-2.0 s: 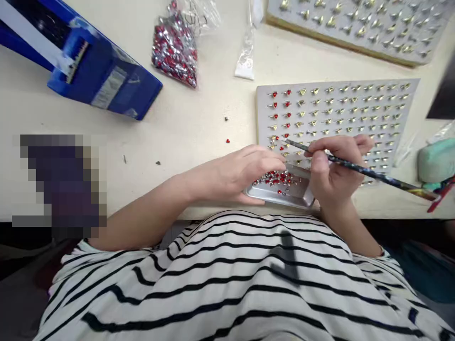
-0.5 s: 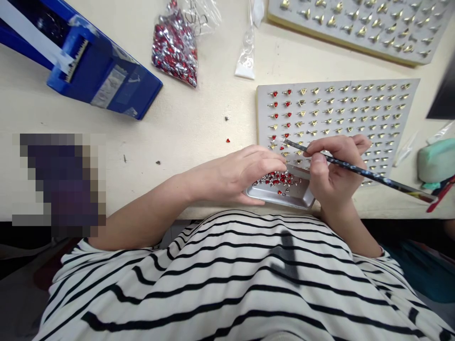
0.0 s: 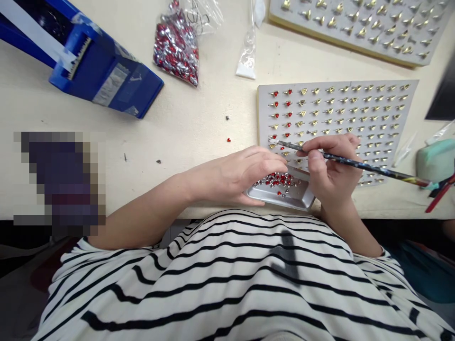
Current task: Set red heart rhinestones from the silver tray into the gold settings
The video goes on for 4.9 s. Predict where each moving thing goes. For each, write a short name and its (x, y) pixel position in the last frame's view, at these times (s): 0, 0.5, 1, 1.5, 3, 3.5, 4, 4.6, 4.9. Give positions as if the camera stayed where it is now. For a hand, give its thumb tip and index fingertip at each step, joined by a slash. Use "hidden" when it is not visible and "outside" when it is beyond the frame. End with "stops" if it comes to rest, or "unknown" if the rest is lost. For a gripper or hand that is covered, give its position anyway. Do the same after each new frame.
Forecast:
dark patterned rhinestone picker pencil: (350, 163) (348, 165) (336, 161) (338, 163) (350, 160) (367, 178) (367, 178) (359, 172) (373, 179)
red heart rhinestone: (274, 137) (274, 137) (274, 137) (263, 136) (272, 137) stops
right hand: (311, 153)/(301, 152) (311, 153)/(299, 153) (300, 150)/(291, 152) (303, 151)/(293, 150) (318, 145)/(307, 145) (324, 160)/(312, 165) (332, 163)/(320, 167) (321, 159)/(309, 163) (335, 162)/(321, 164)

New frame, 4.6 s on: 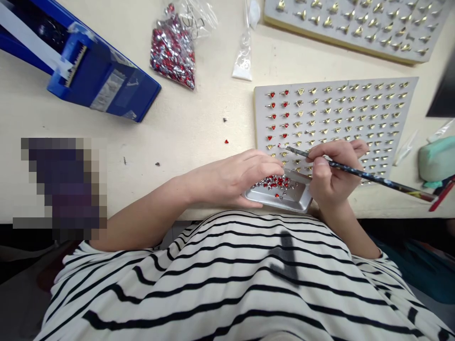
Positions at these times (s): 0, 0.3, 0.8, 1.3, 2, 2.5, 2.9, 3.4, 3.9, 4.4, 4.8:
silver rectangular tray: (277, 189) (280, 190) (278, 190) (279, 190) (279, 190) (279, 189) (285, 175) stops
dark patterned rhinestone picker pencil: (358, 172) (372, 179) (369, 179) (369, 178) (369, 179) (365, 180) (377, 202) (375, 209) (384, 185) (372, 166) (370, 166)
red heart rhinestone: hidden hidden hidden hidden hidden hidden hidden (289, 167) (301, 142) (298, 125) (297, 124)
left hand: (263, 204)/(289, 179) (264, 205)/(289, 180) (264, 207)/(290, 180) (263, 207)/(289, 179) (265, 204)/(291, 178) (263, 204)/(288, 178) (266, 195)/(285, 161) (264, 192)/(287, 157) stops
right hand: (319, 159)/(308, 164) (333, 163)/(319, 164) (328, 161)/(316, 159) (329, 159)/(316, 159) (329, 162)/(315, 164) (327, 162)/(312, 167) (349, 188)/(332, 186) (331, 189)/(319, 186) (355, 169)/(337, 168) (340, 148)/(326, 145) (337, 148)/(325, 146)

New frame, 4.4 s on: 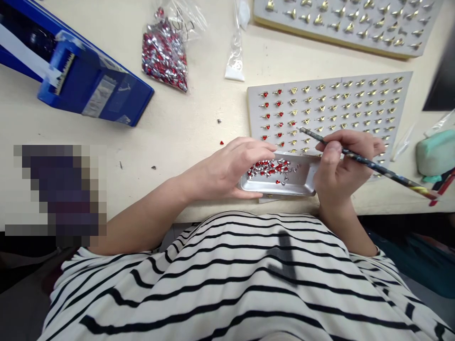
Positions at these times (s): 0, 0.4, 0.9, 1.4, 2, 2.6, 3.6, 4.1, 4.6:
dark patterned rhinestone picker pencil: (367, 163) (365, 163) (354, 162) (363, 162) (351, 162) (360, 163) (376, 197) (374, 198) (367, 179)
red heart rhinestone: hidden hidden hidden hidden hidden hidden hidden (286, 162) (289, 143)
left hand: (261, 191)/(279, 159) (260, 192)/(279, 159) (261, 192)/(279, 160) (262, 194)/(279, 160) (263, 194)/(280, 161) (262, 194)/(278, 161) (262, 189)/(276, 149) stops
right hand: (335, 146)/(321, 143) (331, 145)/(320, 144) (322, 146)/(311, 146) (333, 145)/(320, 144) (323, 146)/(311, 146) (331, 146)/(317, 145) (339, 183)/(323, 181) (337, 181)/(322, 179) unknown

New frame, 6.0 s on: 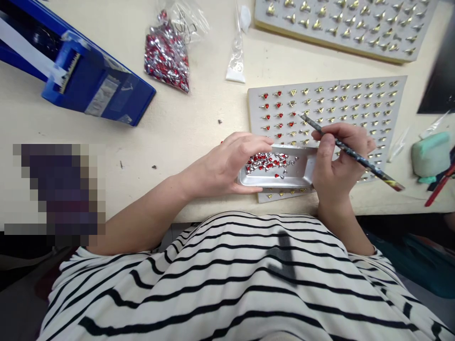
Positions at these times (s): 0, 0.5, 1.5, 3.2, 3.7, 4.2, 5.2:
dark patterned rhinestone picker pencil: (351, 152) (374, 193) hidden (374, 188) (370, 188) (359, 135) (343, 129)
red heart rhinestone: hidden (291, 156) hidden (292, 104) stops
red heart rhinestone: hidden hidden hidden hidden (281, 159) (296, 94) (290, 93)
right hand: (327, 138)/(318, 132) (344, 179)/(329, 176) unknown

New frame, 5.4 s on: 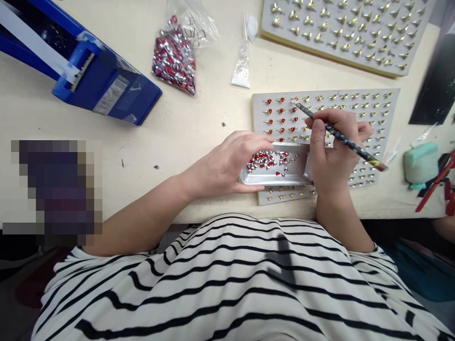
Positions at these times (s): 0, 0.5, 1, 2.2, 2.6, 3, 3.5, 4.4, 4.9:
silver rectangular tray: (279, 165) (279, 166) (279, 166) (278, 165) (283, 161) (286, 162) (282, 166) (282, 178) (281, 178)
dark patterned rhinestone picker pencil: (339, 135) (338, 138) (343, 139) (343, 142) (375, 196) (375, 197) (371, 185) (365, 168) (367, 170)
red heart rhinestone: hidden hidden hidden hidden hidden (291, 159) (293, 151) (296, 139) (295, 139)
left hand: (263, 186)/(279, 148) (263, 187)/(278, 149) (263, 187)/(279, 150) (264, 187)/(278, 149) (264, 186)/(277, 145) (264, 188)/(277, 148) (263, 187)/(279, 149) (262, 197)/(283, 163) (262, 197)/(283, 164)
right hand: (318, 125)/(310, 118) (318, 128)/(310, 120) (323, 127)/(315, 122) (323, 129)/(312, 125) (348, 179)/(330, 177) (345, 179)/(331, 178) unknown

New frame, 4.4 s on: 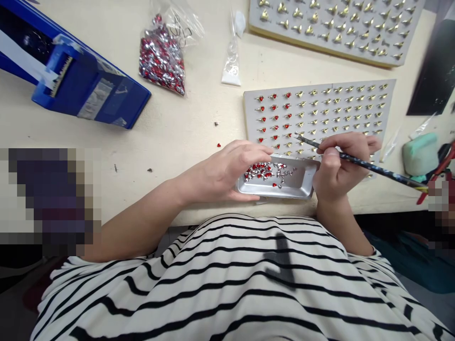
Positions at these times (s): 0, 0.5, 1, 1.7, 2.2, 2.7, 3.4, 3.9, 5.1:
dark patterned rhinestone picker pencil: (361, 163) (363, 164) (372, 162) (359, 153) (363, 150) (368, 148) (365, 149) (368, 153) (368, 174)
right hand: (331, 151)/(318, 154) (328, 152)/(316, 154) (336, 149)/(326, 151) (336, 139)/(321, 138) unknown

